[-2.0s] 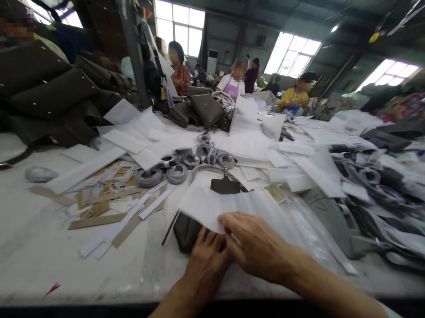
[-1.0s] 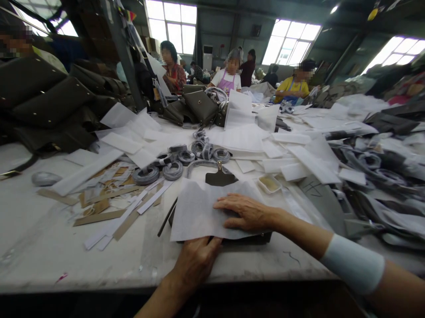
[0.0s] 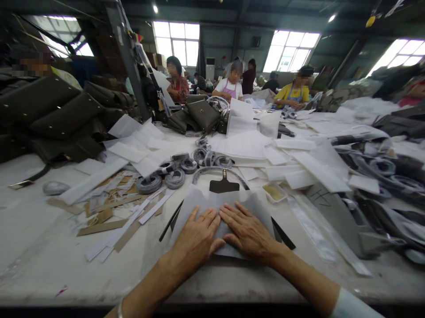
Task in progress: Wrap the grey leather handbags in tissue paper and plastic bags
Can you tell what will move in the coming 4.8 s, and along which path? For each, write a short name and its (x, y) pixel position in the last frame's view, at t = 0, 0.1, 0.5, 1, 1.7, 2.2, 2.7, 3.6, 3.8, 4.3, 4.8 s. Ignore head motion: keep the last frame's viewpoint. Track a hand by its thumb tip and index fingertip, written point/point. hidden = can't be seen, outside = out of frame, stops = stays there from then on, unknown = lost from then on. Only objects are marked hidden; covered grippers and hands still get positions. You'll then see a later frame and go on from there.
white tissue paper sheet: (222, 223) (223, 222) (222, 223) (222, 225) (224, 224) (223, 224) (223, 225) (225, 227) (225, 228) (226, 230) (224, 232)
left hand: (224, 239)/(222, 217) (227, 235)/(223, 214) (226, 233)/(221, 207) (222, 239)/(224, 228) (227, 233)/(221, 225) (227, 231)/(224, 218) (227, 226)/(228, 210) (217, 207)/(212, 205) (218, 208)/(213, 206) (204, 205)/(209, 204) (199, 205)/(207, 201)
right hand: (224, 237)/(217, 214) (224, 235)/(218, 213) (226, 233)/(221, 211) (227, 237)/(218, 215) (232, 222)/(229, 221) (226, 230)/(228, 232) (221, 200)/(223, 204) (224, 195)/(227, 194) (226, 194)/(230, 176) (231, 190)/(230, 202) (219, 214)/(222, 207)

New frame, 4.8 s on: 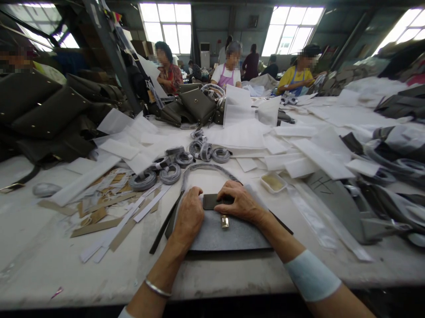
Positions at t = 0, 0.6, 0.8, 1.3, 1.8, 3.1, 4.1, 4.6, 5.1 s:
left hand: (195, 200)/(204, 195) (224, 233)/(231, 226) (224, 248)/(231, 225) (230, 257)/(233, 228) (225, 250)/(230, 232) (220, 226)/(214, 222) (240, 243)/(226, 204) (236, 236)/(227, 204) (234, 255)/(236, 220)
right hand: (216, 208)/(219, 201) (218, 203)/(220, 203) (219, 202)/(220, 203) (222, 210)/(219, 213) (226, 226)/(222, 224) (223, 227)/(215, 211) (241, 202)/(235, 192) (236, 194)/(236, 195) (229, 225)/(225, 202)

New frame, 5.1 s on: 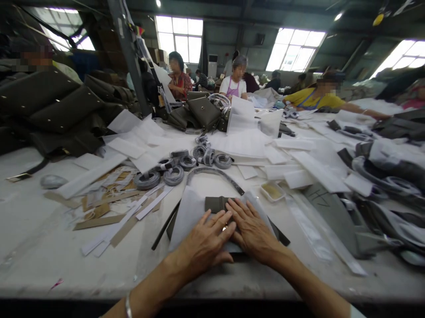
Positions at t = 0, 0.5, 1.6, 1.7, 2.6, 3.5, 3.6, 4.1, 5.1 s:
white rectangular foam pad: (92, 176) (92, 176) (92, 176) (92, 176) (82, 139) (221, 224) (219, 224) stops
left hand: (231, 259)/(234, 225) (218, 244)/(230, 230) (227, 243)/(228, 235) (214, 248)/(220, 242) (67, 161)/(66, 152) (215, 233)/(224, 219) (216, 234)/(223, 220) (205, 239)/(224, 227) (213, 239)/(227, 226)
right hand: (227, 230)/(224, 207) (227, 228)/(224, 205) (228, 230)/(220, 218) unknown

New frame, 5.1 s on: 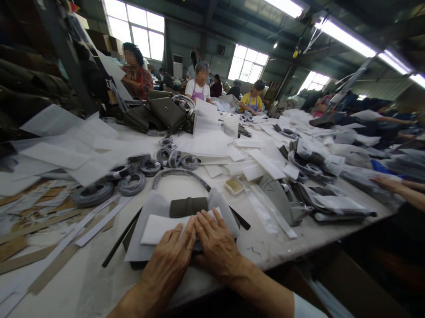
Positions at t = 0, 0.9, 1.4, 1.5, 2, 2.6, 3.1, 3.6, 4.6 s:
dark grey leather handbag: (185, 228) (185, 228) (185, 228) (185, 228) (185, 228) (193, 220) (190, 230) (189, 231) (178, 226)
white rectangular foam pad: (182, 227) (191, 229) (191, 229) (191, 229) (191, 229) (194, 226) (191, 233) (188, 234) (175, 228)
pale blue rolled tube: hidden hidden hidden hidden (285, 266) hidden hidden (239, 229) (228, 234)
left hand: (180, 244)/(194, 226) (191, 248)/(203, 227) (193, 242)/(201, 227) (192, 245)/(202, 227) (192, 249)/(201, 229) (193, 241)/(202, 227) (191, 248)/(204, 228) (190, 249)/(205, 228) (186, 242)/(194, 228)

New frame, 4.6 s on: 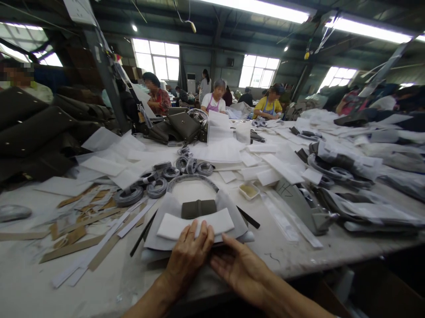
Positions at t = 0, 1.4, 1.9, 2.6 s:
pale blue rolled tube: (244, 237) (241, 245) stops
long translucent tissue strip: (281, 219) (281, 219) (276, 212) (275, 253)
right hand: (221, 238)/(219, 242) (251, 191)/(250, 191) (288, 227)/(288, 228) outside

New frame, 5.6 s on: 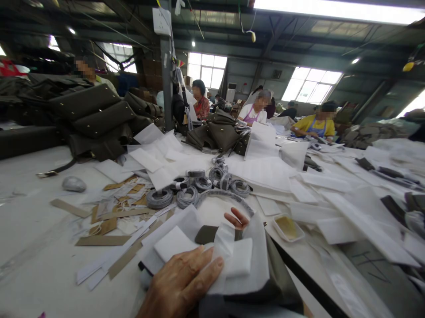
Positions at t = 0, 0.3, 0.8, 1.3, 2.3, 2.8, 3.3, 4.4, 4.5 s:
dark grey leather handbag: (219, 261) (219, 260) (218, 260) (222, 270) stops
white rectangular foam pad: (205, 253) (203, 252) (211, 255) (220, 271) (220, 271) (220, 271) (222, 263) stops
pale blue rolled tube: (257, 313) (257, 313) (257, 313) (257, 313) (257, 313) outside hidden (171, 298) (171, 298)
long translucent tissue strip: (224, 243) (223, 245) (234, 277) (250, 290) (248, 286) (249, 293) (254, 305) (288, 242) (279, 254)
left hand: (204, 291)/(218, 264) (205, 291)/(219, 264) (205, 284)/(231, 265) (226, 303)/(249, 287) (240, 267)/(236, 275) (253, 284)/(251, 273) (258, 281)/(260, 279) (241, 303)/(258, 281) (243, 302)/(258, 282)

